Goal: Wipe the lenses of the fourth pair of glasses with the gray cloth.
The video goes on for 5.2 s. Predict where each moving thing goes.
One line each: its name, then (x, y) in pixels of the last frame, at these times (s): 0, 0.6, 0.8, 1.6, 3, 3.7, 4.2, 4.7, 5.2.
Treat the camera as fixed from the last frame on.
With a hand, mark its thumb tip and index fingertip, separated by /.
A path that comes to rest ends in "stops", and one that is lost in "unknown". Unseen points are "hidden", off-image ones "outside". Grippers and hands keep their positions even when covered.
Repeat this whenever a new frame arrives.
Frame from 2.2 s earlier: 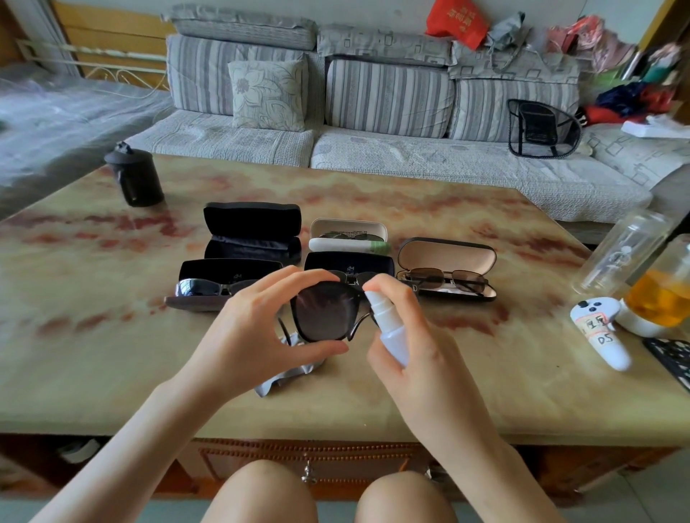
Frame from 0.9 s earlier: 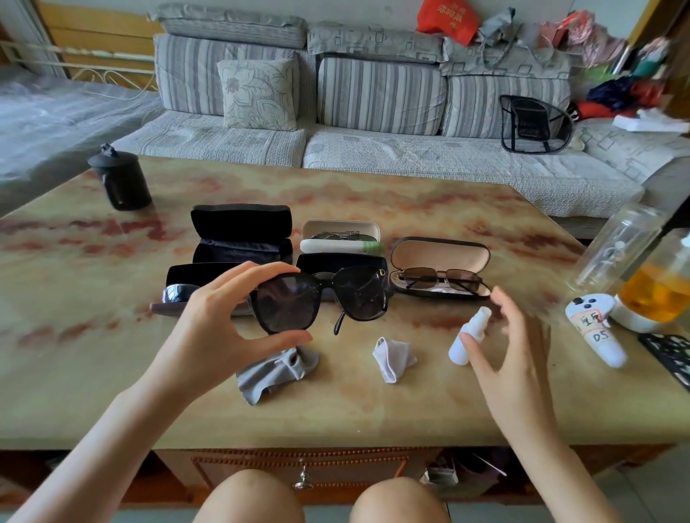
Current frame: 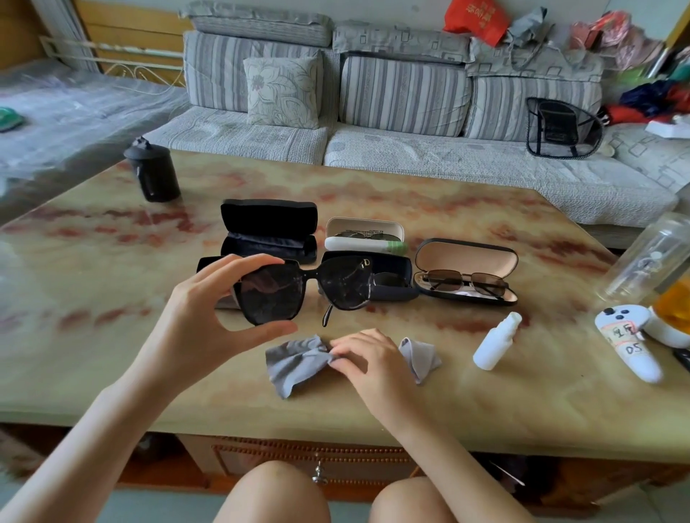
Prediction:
large black sunglasses: (306, 285) (309, 289) (311, 290) (316, 300) (318, 307) (326, 321) (326, 311) (330, 303) (324, 296)
gray cleaning cloth: (298, 362) (362, 381) (347, 380) (395, 348) (335, 293) (364, 333) (380, 314) (378, 290) (407, 314)
left hand: (296, 332)/(285, 262) (299, 336)/(289, 266) (299, 336)/(291, 266) (297, 350)/(293, 277) (304, 354)/(304, 281) (308, 362)/(313, 289) (304, 352)/(306, 280) (310, 345)/(305, 276) (309, 339)/(295, 271)
right hand: (330, 357)/(329, 358) (357, 379)/(360, 368) (326, 391)/(345, 387) (417, 319)/(404, 329) (363, 300)/(354, 304) (346, 341)/(340, 314) (377, 339)/(357, 301) (358, 275)/(356, 281) (430, 293)/(408, 316)

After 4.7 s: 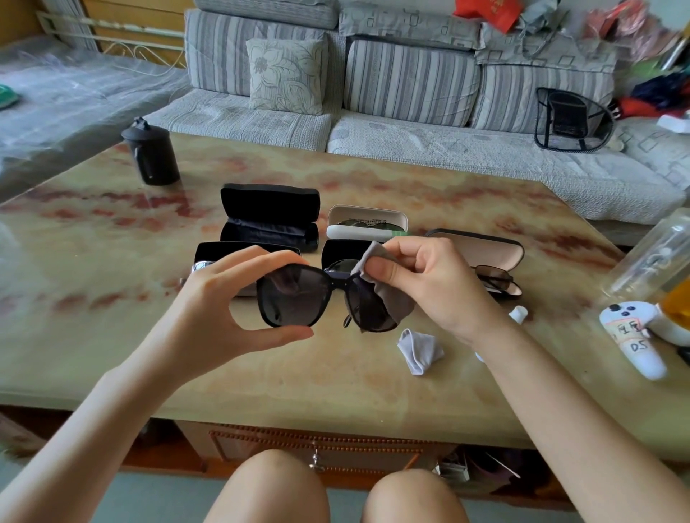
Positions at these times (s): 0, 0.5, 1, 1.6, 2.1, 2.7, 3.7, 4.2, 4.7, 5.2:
large black sunglasses: (332, 291) (326, 284) (340, 294) (345, 298) (344, 293) (348, 295) (353, 302) (351, 314) stops
gray cleaning cloth: (385, 278) (415, 304) (387, 317) (392, 317) (388, 316) (401, 323) (408, 256) (382, 316) (408, 300) (382, 315)
left hand: (310, 334)/(306, 264) (310, 328)/(297, 258) (327, 338)/(312, 272) (336, 343)/(318, 277) (335, 338)/(317, 273) (335, 345)/(319, 274) (333, 346)/(326, 272) (335, 357)/(338, 282) (334, 350)/(336, 277) (341, 356)/(341, 279)
right hand: (362, 264)/(360, 270) (436, 284)/(413, 307) (380, 294)/(370, 288) (372, 298)/(379, 291) (376, 311)/(380, 289) (410, 286)/(391, 293) (414, 243)/(394, 263) (359, 316)/(360, 310) (401, 314)/(387, 294) (366, 313)/(367, 307)

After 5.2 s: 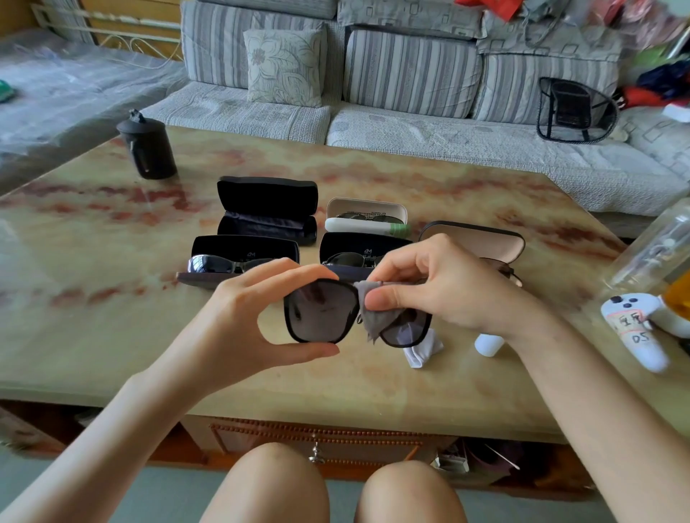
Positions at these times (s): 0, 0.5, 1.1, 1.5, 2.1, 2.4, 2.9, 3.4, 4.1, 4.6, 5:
large black sunglasses: (351, 306) (338, 318) (351, 292) (358, 298) (362, 281) (370, 289) (361, 277) (373, 264) (355, 271) (346, 276) (346, 280)
gray cleaning cloth: (378, 307) (343, 300) (346, 283) (344, 283) (311, 271) (339, 284) (325, 263) (248, 238) (301, 283) (294, 281) (276, 283)
left hand: (337, 349)/(337, 272) (340, 352)/(329, 233) (341, 335)/(330, 257) (358, 303)/(369, 248) (324, 272)/(329, 273) (371, 293)/(348, 280) (347, 244)/(321, 263) (236, 206)/(263, 223) (313, 284)/(329, 267) (310, 263)/(312, 262) (276, 268)/(292, 275)
right hand: (362, 305)/(363, 299) (311, 304)/(329, 291) (370, 319)/(361, 250) (363, 314)/(357, 226) (378, 311)/(378, 255) (370, 308)/(371, 258) (373, 308)/(380, 255) (379, 296)/(393, 251) (354, 302)/(369, 260) (350, 307)/(364, 263) (354, 313)/(365, 266)

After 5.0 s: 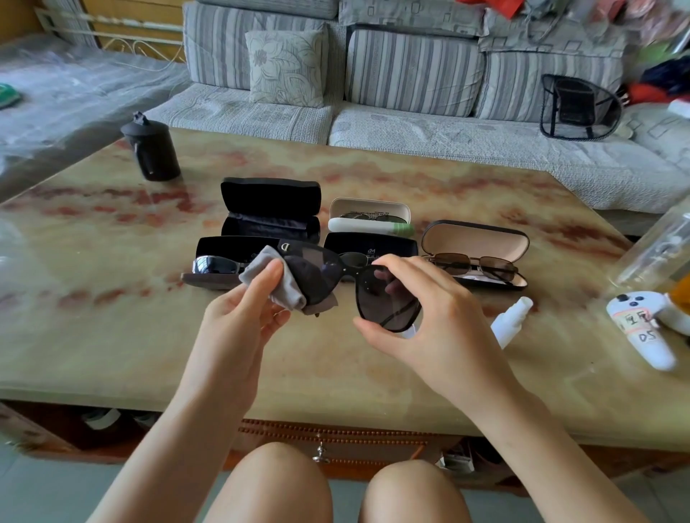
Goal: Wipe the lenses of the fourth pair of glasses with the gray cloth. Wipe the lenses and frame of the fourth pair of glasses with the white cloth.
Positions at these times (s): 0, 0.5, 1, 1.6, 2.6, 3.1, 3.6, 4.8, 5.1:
large black sunglasses: (350, 280) (348, 281) (347, 282) (357, 295) (371, 260) (352, 281) (330, 279) (326, 272) (328, 271)
gray cleaning cloth: (280, 284) (276, 276) (313, 249) (348, 270) (350, 341) stops
white cleaning cloth: (420, 352) (420, 352) (420, 352) (420, 352) (420, 352) (420, 352) (420, 352) (429, 341) (426, 363)
left hand: (280, 269)/(297, 275) (288, 259)/(306, 278) (335, 256)/(335, 256) (357, 271)/(340, 261) (338, 335)/(335, 335) (346, 329)/(332, 245) (322, 315)/(313, 257) (325, 310)/(304, 255) (327, 310)/(309, 254)
right hand: (358, 312)/(369, 266) (358, 316)/(369, 264) (352, 319)/(364, 270) (352, 320)/(362, 276) (371, 292)/(387, 245) (363, 310)/(368, 256) (406, 334)/(415, 325) (426, 313)/(427, 330) (421, 351)/(427, 329)

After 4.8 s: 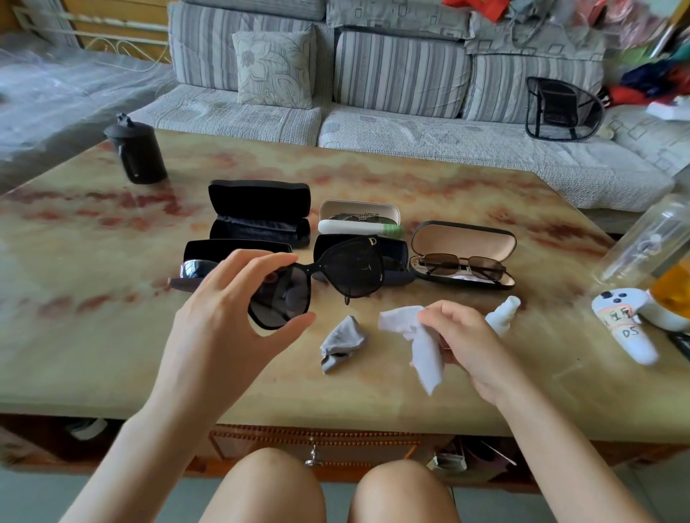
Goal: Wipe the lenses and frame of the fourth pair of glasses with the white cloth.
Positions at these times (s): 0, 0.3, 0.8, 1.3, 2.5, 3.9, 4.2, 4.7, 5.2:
large black sunglasses: (316, 275) (318, 274) (320, 276) (320, 281) (317, 279) (342, 316) (349, 299) (340, 307) (345, 300)
white cleaning cloth: (418, 343) (416, 364) (416, 342) (412, 320) (399, 288) (366, 278) (364, 261) (361, 275) (361, 243)
left hand: (315, 314)/(294, 258) (317, 313)/(298, 257) (321, 315)/(299, 259) (322, 318)/(302, 262) (346, 319)/(302, 266) (361, 292)/(343, 288) (340, 282)/(366, 296) (337, 289)/(361, 318) (344, 292)/(366, 329)
right hand: (417, 314)/(418, 331) (412, 352)/(418, 330) (419, 325)/(418, 330) (413, 269)/(430, 300) (401, 242)/(427, 270) (358, 267)/(346, 259) (357, 244)/(348, 250) (340, 285)/(348, 264) (348, 221)/(340, 251)

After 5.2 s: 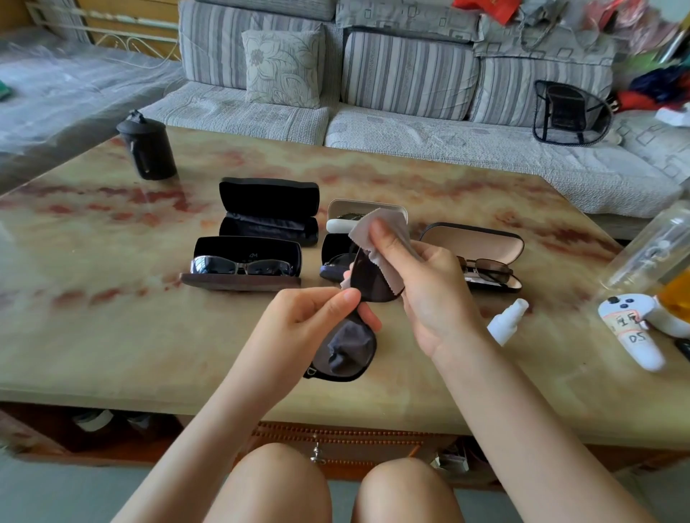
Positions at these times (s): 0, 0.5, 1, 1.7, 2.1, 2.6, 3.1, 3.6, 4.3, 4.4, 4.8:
large black sunglasses: (358, 299) (349, 300) (358, 298) (359, 299) (355, 314) (360, 299) (353, 290) (354, 298) (355, 301) (358, 302) (357, 314)
white cleaning cloth: (384, 242) (389, 284) (412, 279) (386, 247) (378, 274) (388, 243) (395, 267) (390, 283) (433, 230) (403, 215) (383, 287)
left hand: (357, 290)/(378, 327) (346, 289)/(363, 318) (350, 293)/(374, 328) (351, 289)/(372, 327) (344, 293)/(368, 326) (346, 286)/(369, 327) (346, 273)/(356, 311) (346, 280)/(345, 312) (347, 286)/(356, 335) (352, 285)/(357, 333) (359, 288)/(355, 336)
right hand: (362, 220)/(353, 250) (364, 300)/(364, 265) (388, 284)/(385, 265) (374, 230)/(365, 243) (342, 281)/(363, 260) (384, 218)/(378, 263) (393, 252)/(375, 260) (365, 289)/(373, 269) (416, 224)/(415, 221) (392, 218)/(373, 213) (352, 252)/(340, 296)

